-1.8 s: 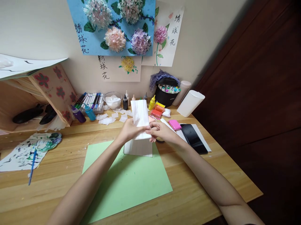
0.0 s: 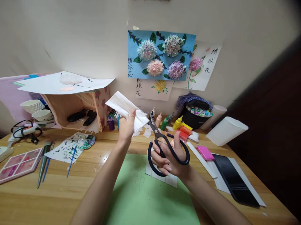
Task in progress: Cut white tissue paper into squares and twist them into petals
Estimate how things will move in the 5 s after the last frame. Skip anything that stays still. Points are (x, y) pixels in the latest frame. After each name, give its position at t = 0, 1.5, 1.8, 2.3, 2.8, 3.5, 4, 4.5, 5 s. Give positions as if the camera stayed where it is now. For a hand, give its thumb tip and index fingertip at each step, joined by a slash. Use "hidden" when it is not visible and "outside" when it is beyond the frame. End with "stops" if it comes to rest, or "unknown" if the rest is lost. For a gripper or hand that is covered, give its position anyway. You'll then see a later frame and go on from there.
black-handled scissors: (163, 142) (165, 142) (167, 141) (168, 142) (170, 142) (171, 140) (174, 139) (174, 140) (172, 140)
folded white tissue paper: (126, 110) (134, 113) (137, 113) (139, 114) (143, 115) (144, 116) (145, 116) stops
left hand: (135, 110)/(136, 110) (143, 114)/(143, 116) (146, 115)/(146, 118) (149, 114)/(148, 118) (152, 117)/(152, 120) (154, 117)/(154, 120) (155, 118)/(154, 120) stops
right hand: (176, 131)/(161, 152) (180, 130)/(165, 150) (181, 129)/(167, 150) (183, 131)/(165, 151) (181, 131)/(169, 150) (185, 127)/(172, 147) (187, 126)/(172, 147) (188, 127)/(169, 150) (189, 130)/(169, 149)

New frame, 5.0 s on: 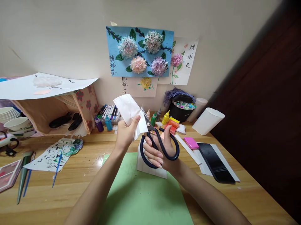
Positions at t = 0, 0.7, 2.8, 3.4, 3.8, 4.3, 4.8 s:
black-handled scissors: (155, 136) (157, 136) (170, 123) (169, 124) (146, 152) (146, 155) (147, 150)
folded white tissue paper: (130, 112) (129, 113) hidden (145, 122) (124, 112) (126, 113) (133, 117)
right hand: (170, 124)/(152, 144) (170, 121)/(153, 143) (180, 113)/(164, 127) (151, 126)/(158, 128) (150, 142)/(140, 161) (151, 149)/(144, 165) (152, 145)/(143, 158)

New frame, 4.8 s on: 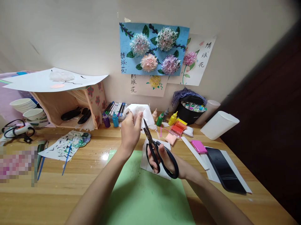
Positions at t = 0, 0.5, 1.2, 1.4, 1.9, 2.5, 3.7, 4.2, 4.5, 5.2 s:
folded white tissue paper: (142, 115) (141, 114) (144, 116) (145, 117) (135, 114) (139, 113) (140, 119) (143, 121) (144, 122) (142, 124)
left hand: (142, 113)/(138, 122) (141, 113)/(137, 122) (144, 114)/(141, 124) (143, 113)/(142, 122) (136, 110)/(138, 110) (140, 111)/(142, 114) (140, 112)/(138, 121) (143, 113)/(142, 123) (144, 113)/(141, 124) (141, 112)/(139, 123)
right hand: (161, 144)/(149, 157) (153, 147)/(150, 157) (153, 145)/(149, 154) (150, 147)/(151, 154) (152, 149)/(147, 158) (154, 147)/(147, 155) (149, 149)/(145, 154) (154, 146)/(147, 155) (155, 145)/(148, 153) (152, 149)/(147, 154)

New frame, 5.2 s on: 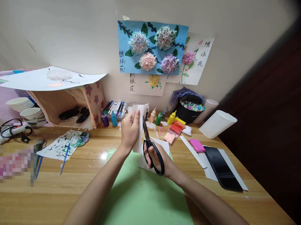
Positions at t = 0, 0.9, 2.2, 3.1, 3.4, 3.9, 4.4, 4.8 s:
black-handled scissors: (150, 145) (153, 141) (160, 146) (172, 143) (183, 128) (140, 136) (143, 124) (141, 128)
folded white tissue paper: (141, 123) (146, 127) (152, 132) (152, 133) (147, 142) (115, 134) (113, 142) (117, 144)
left hand: (140, 111)/(137, 122) (148, 115)/(144, 127) (158, 122)/(150, 134) (158, 120)/(160, 130) (160, 129)/(154, 146) (115, 140)/(108, 145) (120, 137)/(122, 146) (125, 130)/(133, 135)
right hand: (150, 148)/(145, 153) (153, 144)/(147, 149) (160, 151)/(150, 151) (172, 146)/(160, 147) (163, 128)/(165, 131) (140, 133)/(136, 143) (127, 129)/(133, 129) (128, 131)/(135, 129)

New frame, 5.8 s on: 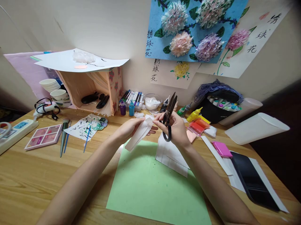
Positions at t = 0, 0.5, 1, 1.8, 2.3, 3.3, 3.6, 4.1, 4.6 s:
black-handled scissors: (168, 117) (169, 125) (168, 122) (166, 118) (166, 117) (164, 118) (166, 117) (167, 115) (147, 137)
folded white tissue paper: (140, 133) (139, 127) (135, 125) (144, 136) (145, 137) (143, 137) (143, 136) (144, 120) (133, 111)
left hand: (146, 119)/(155, 123) (140, 114)/(147, 116) (138, 113)/(144, 119) (152, 118)/(159, 124) (158, 133)/(159, 130) (156, 126)/(155, 131) (155, 126)/(153, 132) (144, 119)/(139, 127) (132, 111)/(127, 119)
right hand: (154, 122)/(161, 120) (153, 129)/(160, 126) (152, 131)/(159, 127) (153, 119)/(158, 120) (154, 118)/(159, 119) (153, 120)/(159, 119) (155, 120)/(160, 119) (158, 113)/(161, 118) (146, 136)/(143, 145)

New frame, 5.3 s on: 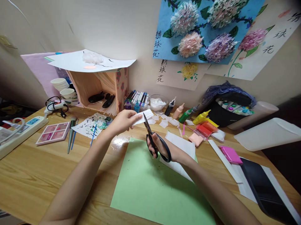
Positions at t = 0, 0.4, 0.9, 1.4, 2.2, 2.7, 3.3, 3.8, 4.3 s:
black-handled scissors: (152, 137) (147, 148) (141, 159) (141, 160) (141, 160) (141, 159) (149, 144) (143, 155) (142, 155)
folded white tissue paper: (142, 117) (137, 124) (131, 139) (126, 142) (128, 143) (127, 143) (134, 148) (124, 129) (129, 135)
left hand: (144, 116)/(135, 123) (138, 122)/(132, 130) (132, 137)/(126, 145) (130, 138)/(126, 146) (131, 139)/(123, 147) (131, 139)/(124, 148) (138, 144)/(134, 153) (123, 129)/(120, 135) (130, 134)/(126, 140)
right hand: (152, 134)/(149, 146) (141, 147)/(145, 154) (137, 155)/(138, 167) (134, 160)/(140, 168) (137, 157)/(139, 168) (136, 159)/(141, 167) (141, 145)/(146, 150) (142, 149)/(140, 162) (141, 151)/(142, 164)

